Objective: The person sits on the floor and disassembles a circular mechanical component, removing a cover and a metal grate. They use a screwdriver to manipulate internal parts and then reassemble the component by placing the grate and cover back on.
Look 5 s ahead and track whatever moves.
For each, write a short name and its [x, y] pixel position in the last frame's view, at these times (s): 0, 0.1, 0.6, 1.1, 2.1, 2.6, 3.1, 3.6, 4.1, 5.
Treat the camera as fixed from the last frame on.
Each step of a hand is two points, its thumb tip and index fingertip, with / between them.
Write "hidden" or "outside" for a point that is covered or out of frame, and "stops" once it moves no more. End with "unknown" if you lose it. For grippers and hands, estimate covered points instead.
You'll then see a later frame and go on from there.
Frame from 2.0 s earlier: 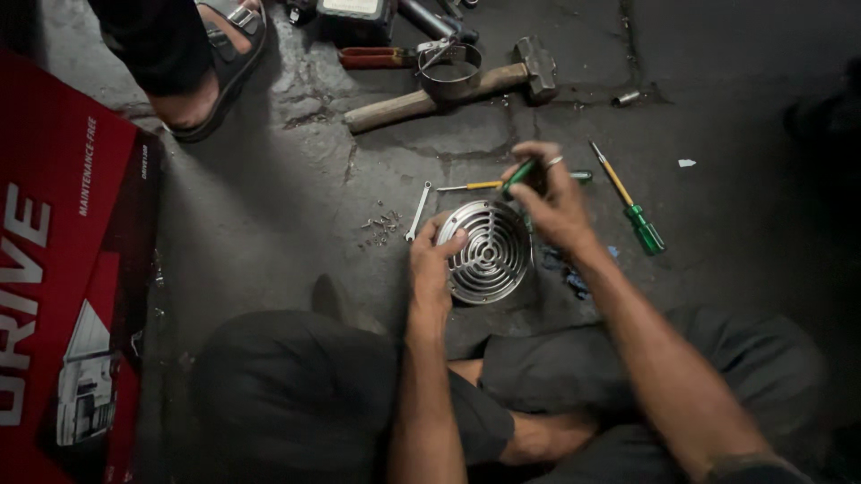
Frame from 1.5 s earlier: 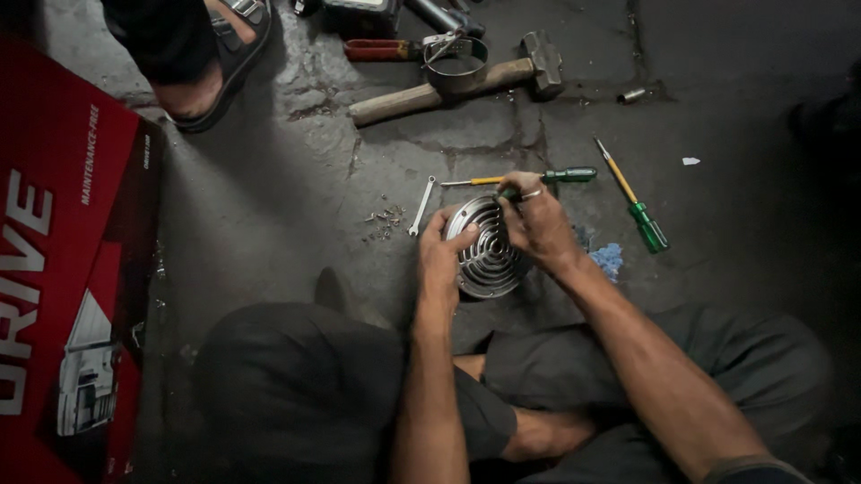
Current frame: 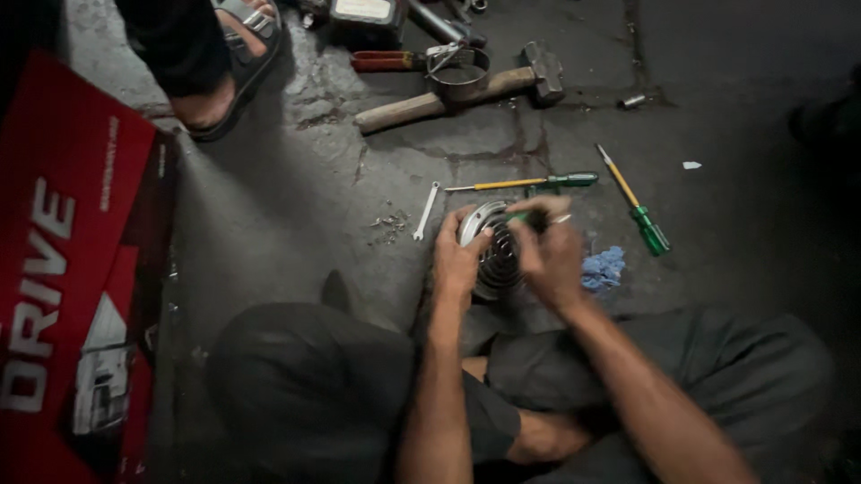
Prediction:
round metal component with grate: [491, 250] [488, 249] [489, 248] [489, 250] [491, 251] [500, 255] [513, 249] [512, 254] [505, 257] [469, 255]
short green screwdriver: [519, 218] [507, 226] [511, 216] [505, 217] [493, 216] [495, 215] [511, 215] [514, 220] [502, 234] [503, 307]
left hand: [490, 232]/[478, 209] [488, 232]/[476, 208] [491, 229]/[475, 208] [491, 230]/[477, 209] [489, 230]/[480, 206] [495, 234]/[478, 207] [508, 229]/[487, 204] [507, 238]/[490, 203] [494, 251]/[476, 227] [430, 291]/[415, 276]
right hand: [516, 217]/[526, 202] [503, 227]/[514, 210] [502, 218]/[514, 201] [497, 219]/[507, 204] [489, 220]/[491, 198] [476, 190]/[474, 177] [484, 196]/[467, 205] [490, 209]/[477, 211] [531, 183]/[524, 182] [508, 219]/[502, 217]

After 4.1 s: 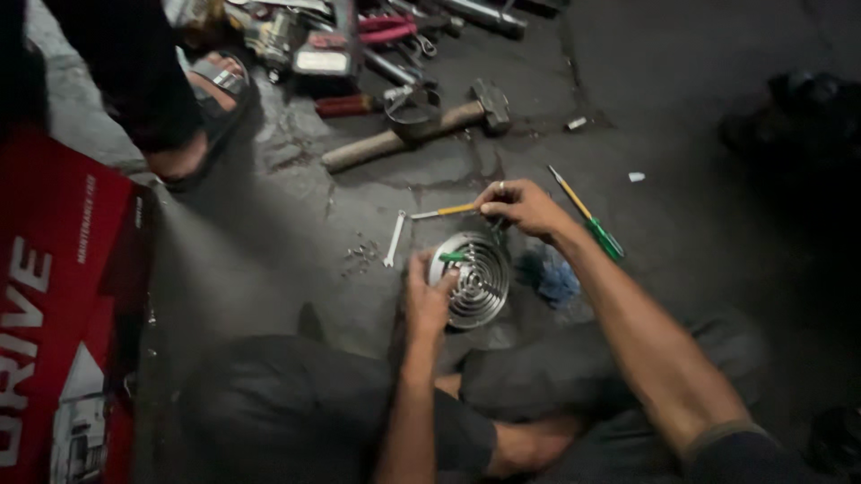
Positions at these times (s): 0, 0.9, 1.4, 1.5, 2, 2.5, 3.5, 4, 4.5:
round metal component with grate: [470, 280] [437, 280] [443, 288] [447, 295] [443, 293] [444, 297] [444, 301] [443, 297] [448, 276]
short green screwdriver: [455, 257] [459, 324] stops
left hand: [456, 274]/[438, 254] [399, 318]/[383, 305] [417, 251]/[414, 255] [426, 260]/[422, 259] [420, 257]/[419, 256] [425, 259]/[421, 254] [427, 266]/[420, 262] [427, 259]/[418, 256] [431, 254]/[417, 250]
right hand: [483, 208]/[477, 208] [469, 244]/[464, 242] [447, 246]/[443, 243] [446, 241]/[442, 237] [444, 255]/[439, 245] [446, 246]/[444, 246] [447, 258]/[448, 253] [443, 250]/[439, 250] [436, 245]/[431, 236]

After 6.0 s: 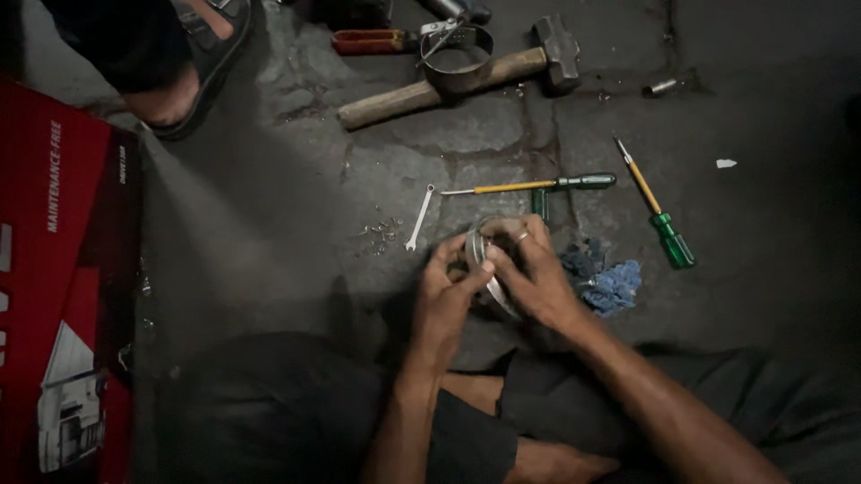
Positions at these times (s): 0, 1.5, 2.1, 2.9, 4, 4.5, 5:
round metal component with grate: [492, 274] [488, 292] [509, 283] [510, 290] stops
long yellow screwdriver with green handle: [531, 186] [531, 186] [534, 187] [619, 290] [615, 284] [615, 272] [599, 266]
right hand: [491, 256]/[490, 229] [483, 282]/[479, 246] [588, 169]/[616, 171] [671, 290]/[757, 257] [667, 287]/[750, 249] [674, 273]/[754, 231] [663, 258]/[729, 202]

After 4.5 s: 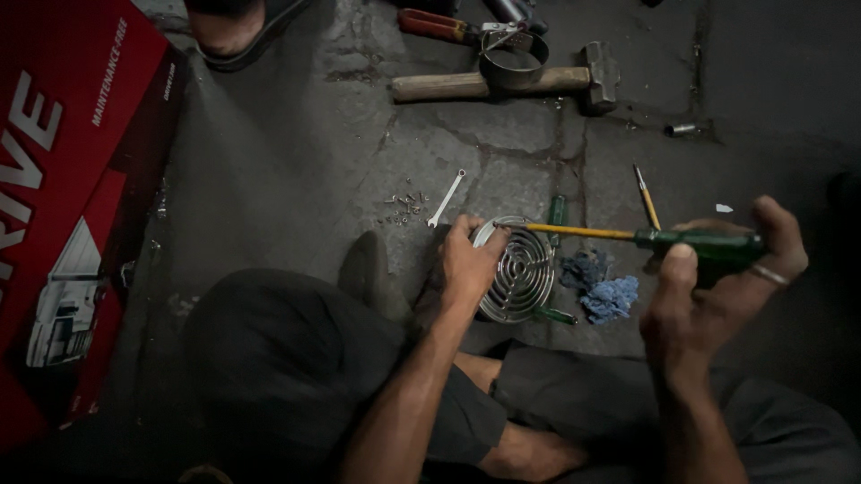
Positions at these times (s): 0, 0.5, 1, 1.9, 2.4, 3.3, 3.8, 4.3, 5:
long yellow screwdriver with green handle: [632, 237] [624, 222] [623, 213] [623, 216] [621, 208] [621, 232] [619, 225] [622, 231] [628, 185]
right hand: [681, 247]/[757, 212] [679, 225]/[746, 176] [693, 202]/[744, 150] [669, 218]/[744, 160] [650, 198]/[709, 142] [642, 228]/[719, 226] [631, 217]/[716, 204] [622, 232]/[722, 215] [661, 170]/[732, 133]

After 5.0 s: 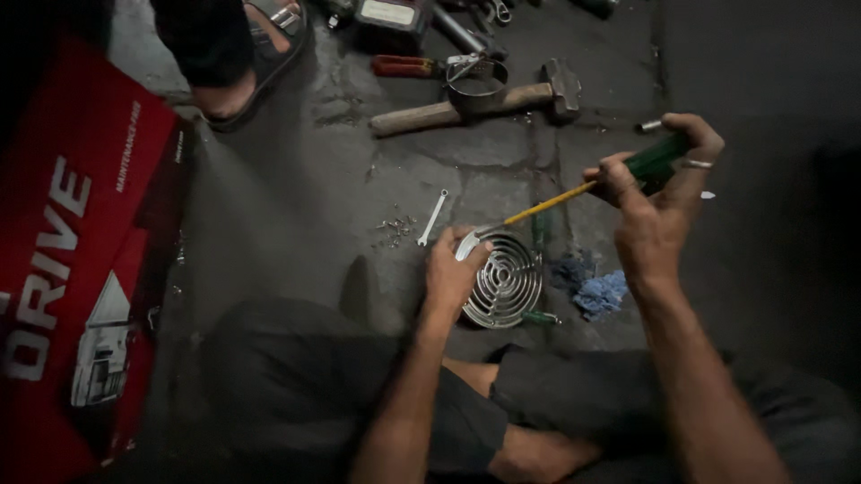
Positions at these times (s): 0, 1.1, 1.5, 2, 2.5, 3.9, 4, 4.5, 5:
short green screwdriver: [542, 317] [542, 317] [542, 317] [542, 317] [542, 317] [518, 322] [515, 319] [520, 324] [537, 253]
long yellow screwdriver with green handle: [587, 188] [567, 187] [575, 200] [602, 215] [573, 223] [608, 230] stops
left hand: [490, 247]/[474, 230] [484, 254]/[480, 237] [477, 248]/[471, 232] [479, 248]/[475, 233] [478, 245]/[474, 230] [498, 243]/[490, 242] stops
right hand: [612, 171]/[669, 129] [591, 175]/[640, 126] [585, 192]/[644, 161] [620, 210]/[675, 182] [578, 222]/[634, 191] [518, 339]/[520, 330] [517, 340]/[519, 332] [522, 347]/[518, 327] [557, 257]/[554, 245]

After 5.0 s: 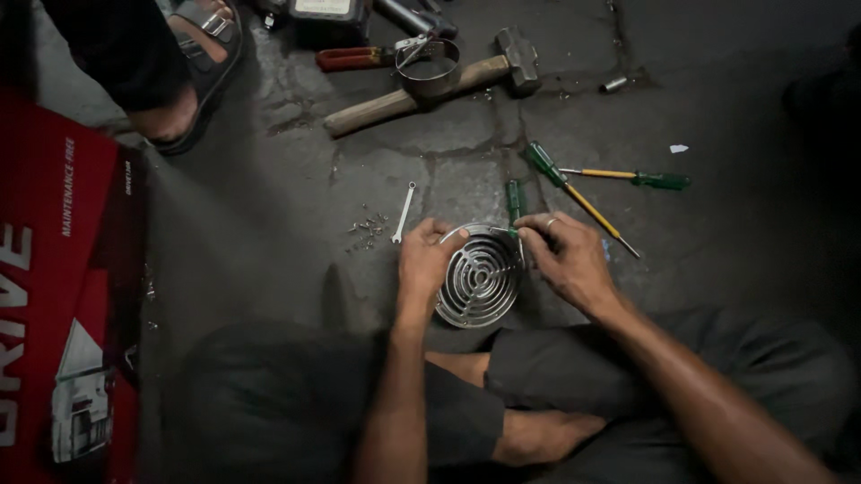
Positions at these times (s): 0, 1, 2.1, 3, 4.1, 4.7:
short green screwdriver: [506, 231] [494, 232] [479, 239] [477, 236] [461, 214] [465, 220]
right hand: [525, 233]/[520, 221] [509, 249]/[494, 223] [493, 249]/[488, 233] [481, 244]/[483, 237] [473, 213]/[469, 172] [468, 214]/[471, 174]

